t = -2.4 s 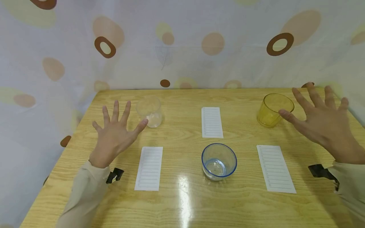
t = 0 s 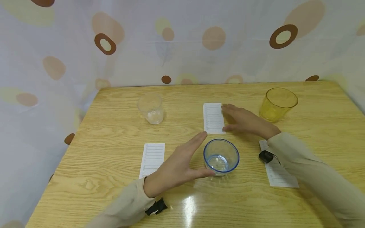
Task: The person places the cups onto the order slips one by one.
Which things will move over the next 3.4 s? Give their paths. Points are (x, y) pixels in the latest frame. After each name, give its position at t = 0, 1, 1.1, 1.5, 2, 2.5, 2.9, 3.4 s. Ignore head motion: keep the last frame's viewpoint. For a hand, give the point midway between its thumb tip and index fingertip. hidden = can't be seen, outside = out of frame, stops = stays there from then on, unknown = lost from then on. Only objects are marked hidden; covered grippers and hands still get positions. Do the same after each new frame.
blue transparent cup: (221, 158) (221, 158) (221, 158) (221, 157) (221, 157) (218, 153) (216, 144) (212, 130)

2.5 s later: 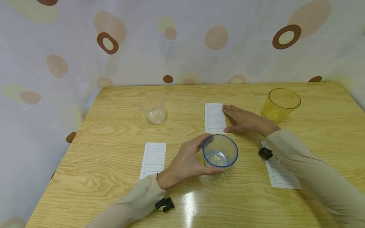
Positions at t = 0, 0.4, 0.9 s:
blue transparent cup: (220, 153) (217, 145) (214, 130)
left hand: (222, 151) (220, 145) (216, 131)

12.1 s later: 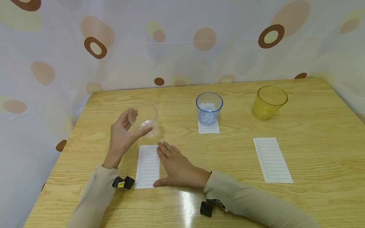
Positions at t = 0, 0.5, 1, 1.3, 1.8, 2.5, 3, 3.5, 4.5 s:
clear colorless cup: (144, 120) (142, 126) (142, 130) (141, 133) (140, 138) (140, 155) stops
left hand: (148, 117) (146, 123) (145, 127) (145, 130) (144, 136) (143, 152) (144, 154) (142, 155) (179, 155)

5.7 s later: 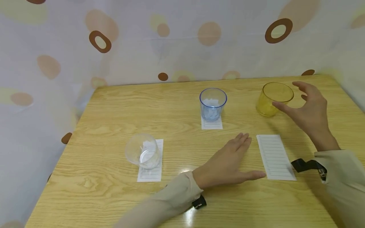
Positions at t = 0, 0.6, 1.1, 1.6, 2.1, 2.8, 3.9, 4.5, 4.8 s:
yellow transparent cup: (274, 99) (274, 99) (275, 100) (274, 100) (275, 100) (273, 100) (278, 104) (285, 110) (288, 112)

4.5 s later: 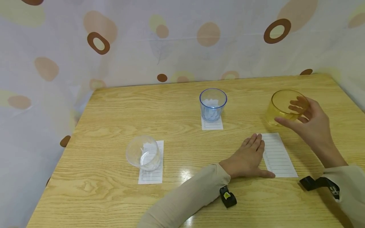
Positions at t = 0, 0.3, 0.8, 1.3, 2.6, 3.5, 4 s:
yellow transparent cup: (285, 109) (287, 112) (291, 118) (291, 124) (289, 141) stops
right hand: (288, 108) (289, 110) (291, 117) (291, 123) (290, 140) (290, 142) (291, 143)

